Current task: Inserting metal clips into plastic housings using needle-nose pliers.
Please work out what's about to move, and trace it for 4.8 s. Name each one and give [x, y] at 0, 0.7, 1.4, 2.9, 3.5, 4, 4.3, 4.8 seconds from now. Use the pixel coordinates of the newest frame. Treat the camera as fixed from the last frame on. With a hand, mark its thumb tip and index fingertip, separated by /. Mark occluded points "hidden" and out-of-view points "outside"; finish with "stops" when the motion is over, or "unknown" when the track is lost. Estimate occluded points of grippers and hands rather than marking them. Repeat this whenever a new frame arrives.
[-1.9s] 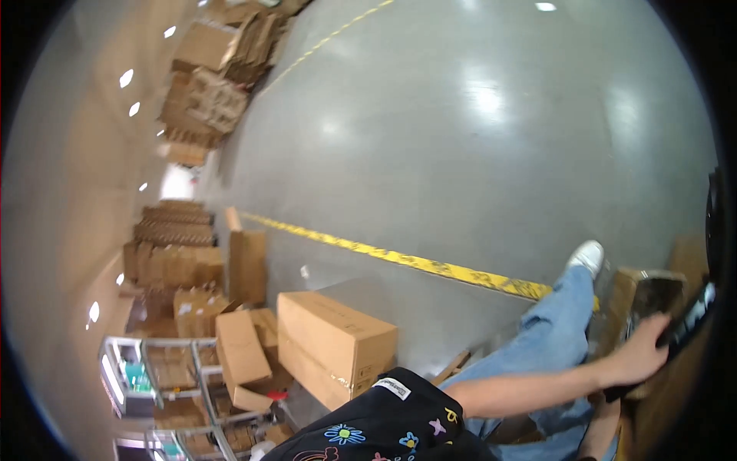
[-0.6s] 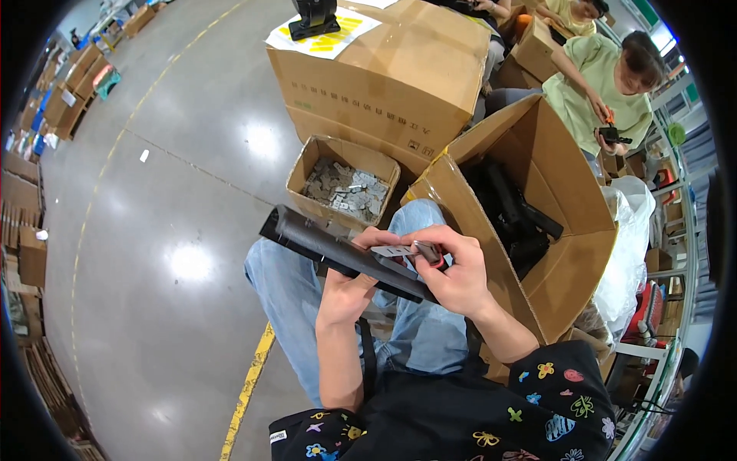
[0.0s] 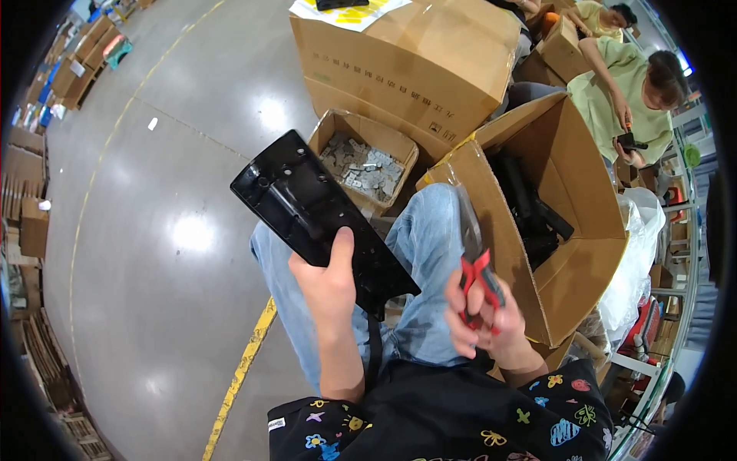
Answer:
black plastic housing: [322, 221] [327, 220] [314, 235] [313, 224] [380, 253] [353, 197] [330, 205] [339, 200]
red and black needle-nose pliers: [477, 265] [406, 298] [413, 302] [410, 250] [496, 155] [473, 219] [395, 290] [399, 301]
left hand: [344, 227]/[341, 218] [365, 254]/[356, 245] [351, 260]/[345, 244] [337, 255]/[326, 248] [341, 247]/[365, 208] [355, 260]/[356, 193] [305, 256]/[368, 207] [309, 274]/[343, 222]
right hand: [502, 320]/[460, 299] [435, 349]/[411, 339] [451, 357]/[404, 326] [453, 263]/[431, 236] [479, 195]/[475, 168] [443, 289]/[439, 260] [480, 354]/[398, 337] [482, 339]/[411, 354]

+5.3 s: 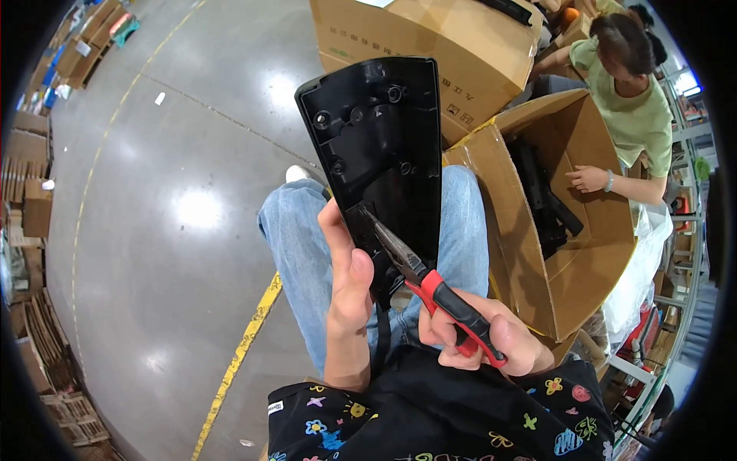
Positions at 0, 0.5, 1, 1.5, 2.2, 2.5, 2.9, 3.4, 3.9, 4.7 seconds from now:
black plastic housing: [378, 173] [339, 193] hidden hidden hidden [328, 192] [338, 199] [297, 209] [329, 198] [299, 199]
red and black needle-nose pliers: [430, 285] [389, 315] [384, 321] [391, 323] [398, 321] [394, 328] [414, 331] [408, 328] [407, 324] [418, 238]
left hand: [357, 249]/[345, 186] [299, 251]/[324, 191] unknown
right hand: [498, 323]/[437, 342] [415, 365]/[394, 358] [445, 403]/[398, 371] [456, 386]/[399, 371] [461, 381]/[407, 368] [443, 377]/[396, 367] [478, 402]/[404, 371] [484, 368]/[380, 344] [423, 366]/[394, 320] [433, 246]/[415, 198]

